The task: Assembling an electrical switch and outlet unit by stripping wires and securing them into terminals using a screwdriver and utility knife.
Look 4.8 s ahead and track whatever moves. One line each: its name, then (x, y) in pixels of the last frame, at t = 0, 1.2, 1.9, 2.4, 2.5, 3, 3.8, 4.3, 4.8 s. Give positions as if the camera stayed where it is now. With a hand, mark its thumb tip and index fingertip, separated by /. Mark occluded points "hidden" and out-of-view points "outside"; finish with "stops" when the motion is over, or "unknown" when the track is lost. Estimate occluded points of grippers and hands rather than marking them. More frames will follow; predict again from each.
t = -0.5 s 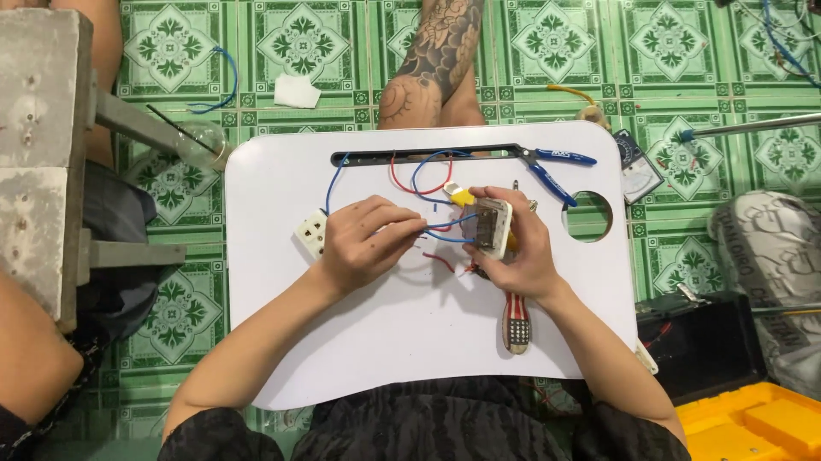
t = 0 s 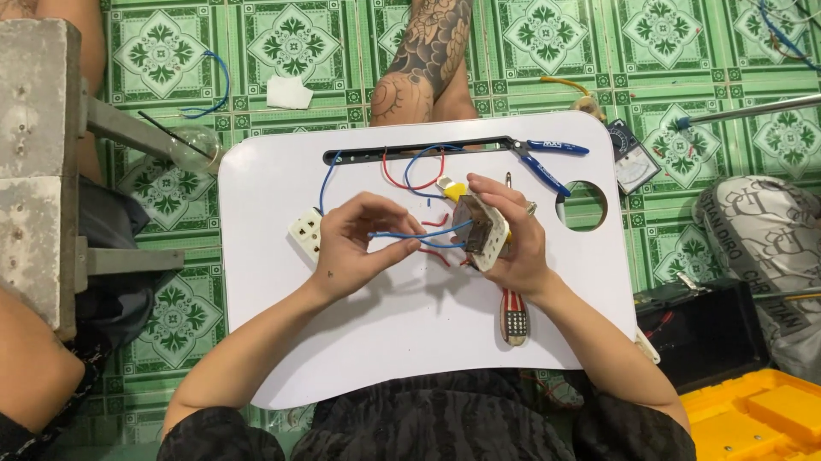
white and brown switch unit with blue wires: (478, 230) (455, 253) (463, 265) (441, 266) (435, 264) stops
left hand: (422, 243)/(408, 215) (419, 269)/(426, 232) unknown
right hand: (447, 242)/(477, 195) (474, 271)/(461, 224) (458, 266)/(469, 242) (469, 278)/(468, 252) (459, 269)/(465, 251) (454, 269)/(467, 253) (455, 271)/(463, 244) stops

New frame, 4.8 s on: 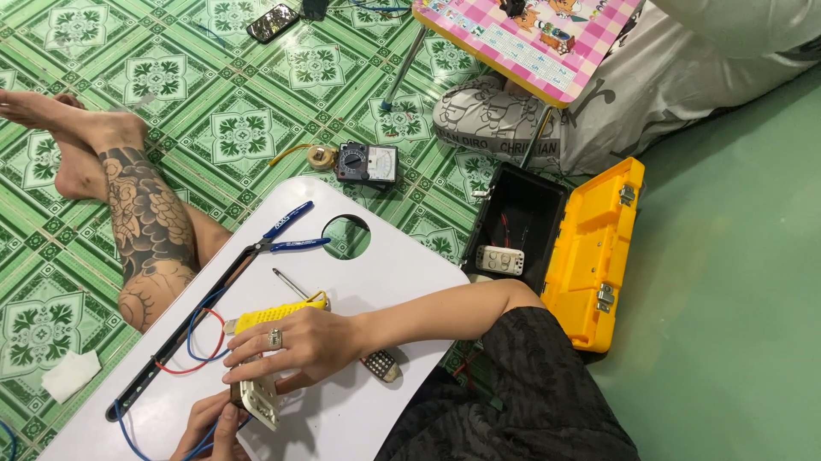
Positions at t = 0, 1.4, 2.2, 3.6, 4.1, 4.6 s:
white and brown switch unit with blue wires: (255, 401) (254, 399) (255, 400) (263, 386) stops
left hand: (230, 402)/(231, 393) (228, 406)/(230, 398) (228, 402)/(234, 397) (243, 392)/(247, 395) stops

